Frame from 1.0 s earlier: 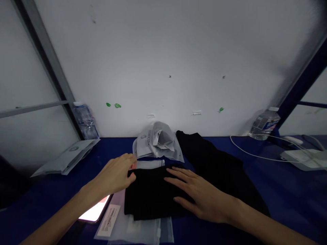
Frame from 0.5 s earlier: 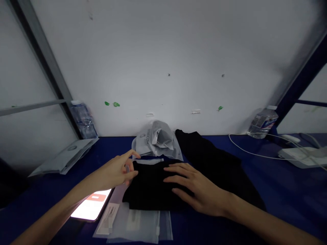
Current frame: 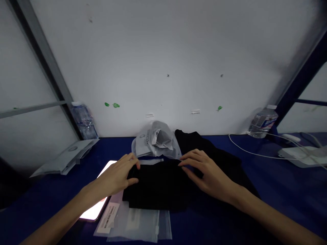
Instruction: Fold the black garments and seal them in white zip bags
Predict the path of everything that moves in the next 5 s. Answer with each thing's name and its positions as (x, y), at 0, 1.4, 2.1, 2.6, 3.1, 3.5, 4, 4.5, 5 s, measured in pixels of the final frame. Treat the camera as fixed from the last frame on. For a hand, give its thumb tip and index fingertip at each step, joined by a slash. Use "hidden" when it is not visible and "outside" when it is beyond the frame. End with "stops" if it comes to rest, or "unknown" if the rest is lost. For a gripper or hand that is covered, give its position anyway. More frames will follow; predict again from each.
black garment: (157, 185) (175, 173) (173, 175) (179, 163) (166, 182) (168, 180) (168, 180) (168, 181) (186, 160)
left hand: (138, 179)/(139, 170) (151, 173)/(153, 171) (146, 192)/(150, 177) (152, 185)/(152, 166) (156, 202)/(161, 162) (154, 189)/(154, 178) (157, 183)/(151, 179) (155, 185)/(151, 181) (150, 196)/(164, 183)
right hand: (185, 169)/(178, 168) (180, 170)/(180, 159) (180, 189)/(175, 169) (188, 171)/(182, 159) (179, 186)/(175, 179) (176, 190)/(175, 173) (175, 191)/(173, 174) (174, 185)/(175, 180) (190, 162)/(192, 163)

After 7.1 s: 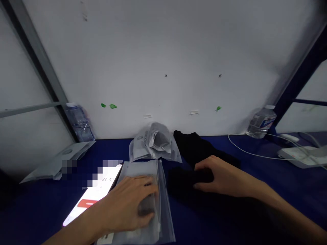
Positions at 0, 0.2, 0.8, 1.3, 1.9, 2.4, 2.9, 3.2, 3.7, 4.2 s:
black garment: (188, 181) (188, 181) (185, 162) (175, 181) (176, 185) (167, 187) (167, 194) (168, 192) (168, 196) (166, 192)
frosted white zip bag: (136, 201) (135, 202) (141, 201) (138, 204) (140, 196) (134, 205) (134, 218) (132, 215) (136, 214) (139, 205)
left hand: (152, 216)/(157, 202) (155, 217)/(153, 203) (153, 197)/(152, 203) (146, 190)/(149, 201) (140, 189)/(157, 199) (141, 182)/(154, 195) (147, 185)/(159, 195) (146, 183)/(156, 192) (147, 182)/(157, 188) (140, 169)/(141, 173)
right hand: (195, 186)/(199, 183) (194, 184)/(200, 184) (193, 164)/(194, 164) (189, 179)/(175, 178) (182, 178)/(173, 171) (174, 189)/(169, 189) (174, 204)/(166, 197) (179, 197)/(169, 186) (179, 193)/(168, 194) (184, 182)/(176, 175)

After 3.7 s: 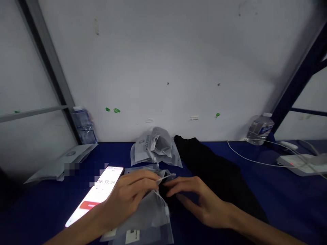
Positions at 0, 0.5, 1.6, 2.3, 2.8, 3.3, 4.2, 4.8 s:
black garment: (170, 197) (168, 193) (169, 179) (164, 194) (170, 190) (170, 188) (168, 193) (171, 187)
frosted white zip bag: (145, 207) (148, 198) (162, 195) (162, 203) (169, 202) (170, 202) (169, 202) (168, 198)
left hand: (150, 183)/(160, 189) (144, 171)/(145, 175) (142, 187)/(148, 181) (150, 208)/(160, 204) (159, 203)/(156, 201) (156, 197)/(163, 193) (161, 208)/(151, 207) (154, 196)/(148, 196)
right hand: (180, 195)/(170, 196) (185, 185)/(177, 178) (189, 182)/(183, 168) (180, 198)/(175, 193) (180, 198)/(189, 199) (180, 196)/(179, 188) (182, 196)/(172, 185) (182, 193)/(179, 185)

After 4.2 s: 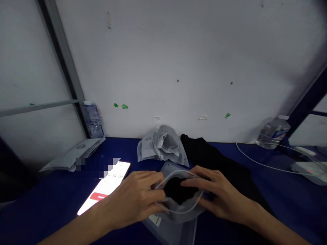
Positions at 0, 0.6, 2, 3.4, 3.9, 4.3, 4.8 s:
black garment: (179, 191) (181, 185) (180, 182) (198, 164) (187, 176) (180, 184) (182, 184)
frosted white zip bag: (180, 200) (179, 196) (176, 182) (194, 161) (180, 174) (175, 182) (176, 182)
frosted zip bag with barcode label: (175, 230) (175, 230) (175, 230) (169, 201) (163, 208) stops
left hand: (172, 205)/(162, 203) (164, 193)/(159, 192) (157, 171)/(151, 175) (161, 230)/(168, 185) (154, 165)/(151, 160) (156, 170)/(153, 170) (154, 169)/(159, 173)
right hand: (193, 195)/(182, 183) (193, 192)/(190, 184) (201, 170)/(195, 171) (204, 151)/(201, 153) (196, 164)/(191, 163) (187, 170)/(182, 171) (188, 171)/(182, 172)

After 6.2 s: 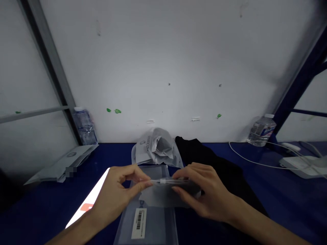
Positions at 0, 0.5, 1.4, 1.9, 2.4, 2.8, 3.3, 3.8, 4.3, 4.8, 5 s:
left hand: (153, 181)/(148, 185) (151, 183)/(148, 189) (148, 177)/(146, 181) (148, 179)/(147, 176) (153, 183)/(153, 186) (149, 180)/(148, 186) (149, 181)/(152, 185) (151, 180)/(152, 185) (150, 181)/(151, 185) (152, 183)/(154, 188) (151, 181)/(153, 185)
right hand: (176, 188)/(175, 183) (176, 181)/(172, 184) (180, 180)/(179, 181) (181, 181)/(177, 172) (180, 182)/(179, 183) (179, 183)/(181, 185) (183, 184)/(180, 186) (182, 181)/(180, 181) (185, 185)/(177, 180) (186, 183)/(185, 191) (184, 181)/(179, 180)

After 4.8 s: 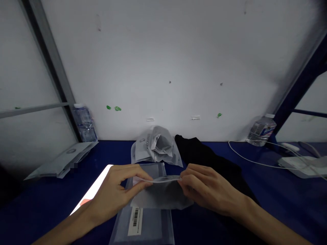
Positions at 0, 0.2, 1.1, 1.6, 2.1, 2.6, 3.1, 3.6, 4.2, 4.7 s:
black garment: (167, 193) (167, 190) (168, 193) (167, 188) (166, 186) (167, 186) (167, 189) (165, 185) (167, 188) (169, 189)
frosted white zip bag: (162, 193) (162, 191) (163, 193) (163, 190) (161, 189) (162, 189) (162, 189) (161, 185) (161, 189) (162, 192)
left hand: (151, 180)/(152, 184) (150, 178)/(151, 181) (152, 181)/(154, 185) (151, 180)/(153, 183) (150, 177)/(152, 180) (151, 178)/(153, 180) (151, 178)/(155, 181) (147, 172)/(150, 174) (150, 176)/(154, 180) (155, 183)/(159, 185)
right hand: (184, 180)/(183, 188) (182, 178)/(177, 176) (188, 179)/(182, 181) (183, 176)/(178, 175) (183, 175)/(176, 172) (183, 173)/(176, 172) (185, 173)/(178, 177) (185, 173)/(176, 171) (186, 175)/(178, 175) (187, 178)/(181, 181)

